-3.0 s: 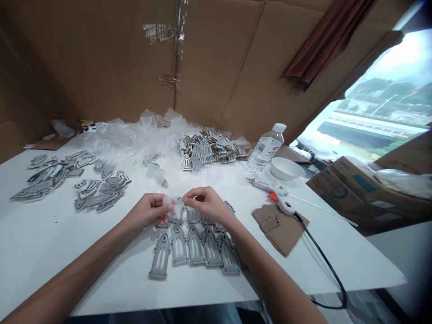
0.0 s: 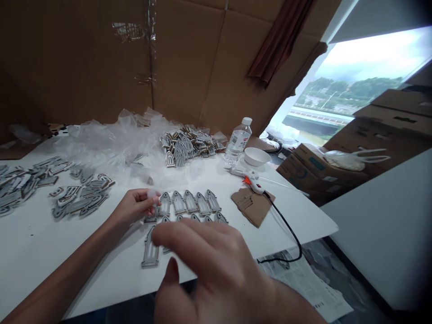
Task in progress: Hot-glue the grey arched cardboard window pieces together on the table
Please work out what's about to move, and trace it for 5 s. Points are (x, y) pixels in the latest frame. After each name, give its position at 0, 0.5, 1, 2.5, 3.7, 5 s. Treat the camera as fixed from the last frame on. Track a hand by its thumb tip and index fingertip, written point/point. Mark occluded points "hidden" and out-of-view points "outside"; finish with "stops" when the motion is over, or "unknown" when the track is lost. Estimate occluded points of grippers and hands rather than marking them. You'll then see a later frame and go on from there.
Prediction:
stack of small translucent sheets: (153, 194) (152, 195) (155, 197) (157, 199) (157, 201) (157, 207)
left hand: (163, 199)/(160, 201) (163, 198)/(161, 200) (165, 202)/(162, 206) (163, 204)/(162, 209) (165, 209)/(164, 206) (166, 218)/(161, 219)

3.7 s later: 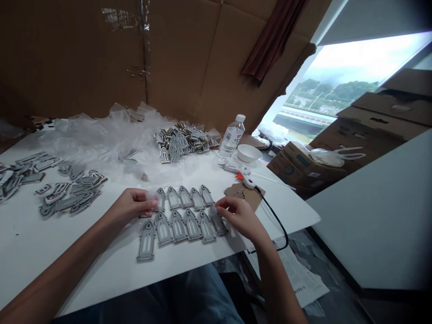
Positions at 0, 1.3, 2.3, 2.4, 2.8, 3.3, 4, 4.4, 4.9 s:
stack of small translucent sheets: (152, 196) (153, 203) (151, 202) (152, 203) (153, 207) (154, 200) (153, 202) (153, 202) (155, 206)
small translucent sheet: hidden hidden hidden hidden hidden (192, 214) (191, 223) (191, 224) hidden
small translucent sheet: hidden (168, 208) (207, 228) (206, 227) hidden hidden hidden hidden hidden
left hand: (161, 204)/(159, 202) (162, 213)/(156, 214) (161, 211)/(155, 214) (162, 213)/(154, 216) (162, 218)/(156, 217) (162, 207)/(159, 211) (162, 209)/(157, 214) (162, 209)/(156, 214) (162, 216)/(157, 218)
right hand: (219, 207)/(216, 209) (173, 203)/(173, 206) (216, 230)/(206, 230) (208, 224)/(200, 223) (161, 207)/(161, 205) (193, 206)/(190, 205) (195, 217)/(191, 217) (196, 221)/(190, 217) (164, 207)/(164, 208)

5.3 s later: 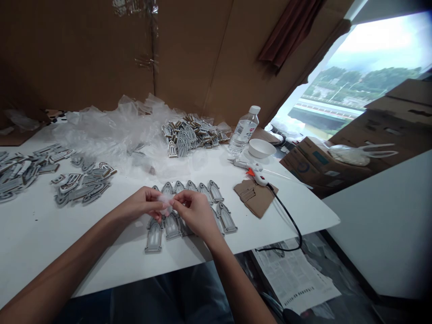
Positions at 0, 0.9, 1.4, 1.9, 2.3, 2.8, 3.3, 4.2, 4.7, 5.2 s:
stack of small translucent sheets: (164, 200) (162, 195) (163, 201) (165, 198) (162, 197) (167, 191) (173, 208) (171, 218) (168, 218) (154, 228)
left hand: (169, 206)/(169, 210) (170, 202)/(166, 206) (169, 212)/(166, 213) (169, 204)/(166, 209) (169, 203)/(168, 205) (166, 205)/(165, 206) (166, 189)/(159, 199) (167, 191)/(161, 206) (165, 187)/(160, 202) (164, 187)/(160, 201)
right hand: (172, 201)/(172, 204) (192, 230)/(186, 233) (171, 203)/(171, 205) (172, 201)/(173, 206) (169, 199)/(167, 205) (174, 190)/(173, 196) (184, 204)/(183, 211) (178, 208)/(178, 215) (174, 209)/(172, 214) (162, 218)/(159, 226)

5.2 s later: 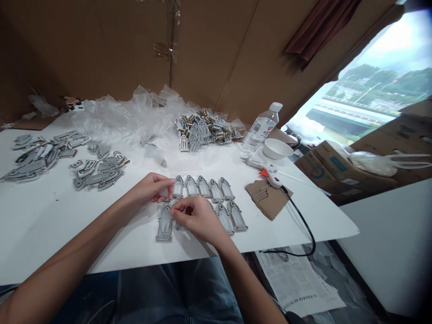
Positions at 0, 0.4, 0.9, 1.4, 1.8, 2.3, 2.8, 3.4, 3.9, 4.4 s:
white hot glue gun: (270, 172) (270, 172) (270, 172) (270, 172) (270, 172) (270, 172) (269, 171) (275, 162) (244, 150) (223, 162)
grey arched cardboard window piece: hidden hidden hidden hidden hidden (168, 192) (169, 192) (169, 182) (186, 177) (185, 184)
stack of small translucent sheets: (167, 219) (165, 222) (164, 225) (180, 202) (193, 184) (282, 144) hidden hidden hidden hidden
left hand: (177, 180)/(172, 194) (177, 179)/(172, 192) (173, 168)/(175, 188) (167, 162)/(182, 179) (165, 161)/(179, 175) (164, 163)/(167, 167) (166, 200)/(177, 182) (171, 195)/(168, 183) (189, 191)/(182, 183) (186, 199)/(185, 174)
right hand: (174, 211)/(171, 218) (177, 221)/(172, 224) (174, 227)/(167, 226) (165, 197)/(169, 198) (198, 180)/(199, 184) (286, 142)/(287, 145) (261, 173)/(274, 169) (271, 170)/(283, 163) (246, 164)/(251, 155) (226, 174)/(238, 169)

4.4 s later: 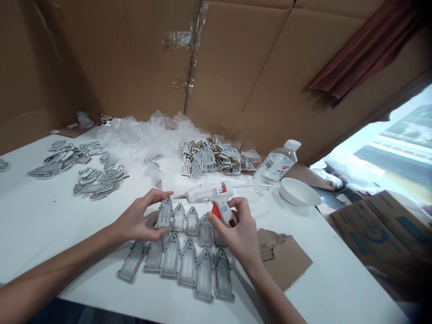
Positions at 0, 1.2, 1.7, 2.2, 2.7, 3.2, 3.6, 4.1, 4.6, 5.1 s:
white hot glue gun: (213, 197) (208, 206) (208, 206) (208, 207) (209, 206) (210, 205) (211, 205) (206, 209) stops
grey arched cardboard window piece: (164, 213) (165, 220) (165, 217) (165, 217) (166, 217) (164, 216) (162, 209) stops
left hand: (163, 230)/(167, 201) (164, 247)/(160, 205) (166, 238)/(153, 204) (166, 237)/(153, 206) (165, 240)/(155, 208) (165, 239)/(154, 209) (164, 226)/(152, 207) (162, 220)/(152, 206) (163, 222)/(150, 209) (163, 224)/(148, 211)
right hand: (212, 213)/(229, 210) (202, 221)/(218, 219) (204, 218)/(216, 219) (209, 219)/(214, 218) (205, 215)/(218, 220) (204, 215)/(220, 218) (206, 215)/(221, 218) (204, 219)/(217, 221) (206, 221)/(215, 223) (208, 223)/(214, 223)

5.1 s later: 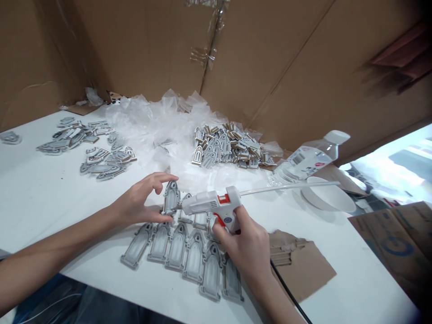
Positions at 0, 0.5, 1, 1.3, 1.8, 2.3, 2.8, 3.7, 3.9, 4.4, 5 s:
white hot glue gun: (217, 204) (221, 203) (224, 202) (227, 199) (228, 199) (226, 200) (222, 201) (229, 198) (227, 199) (221, 201) (221, 201)
grey arched cardboard window piece: (171, 198) (171, 196) (169, 192) (159, 191) (156, 199) stops
grey arched cardboard window piece: (186, 217) (186, 217) (186, 217) (186, 217) (186, 217) (171, 208) (175, 214) (175, 212) (174, 211) (174, 215) (175, 215)
left hand: (171, 215)/(156, 200) (169, 213)/(154, 198) (168, 209)/(152, 189) (157, 204)/(154, 179) (157, 215)/(171, 188) (161, 214)/(174, 190) (168, 226)/(175, 196) (168, 225)/(172, 204) (168, 224)/(170, 192) (169, 229)/(170, 194) (171, 229)/(170, 194)
right hand: (221, 219)/(228, 220) (220, 215)/(233, 221) (221, 215)/(234, 217) (225, 212)/(239, 216) (226, 212)/(240, 215) (223, 213)/(238, 215) (218, 213)/(233, 216) (224, 210)/(239, 217) (221, 212)/(235, 216) (219, 213)/(232, 217) (222, 216)/(232, 219)

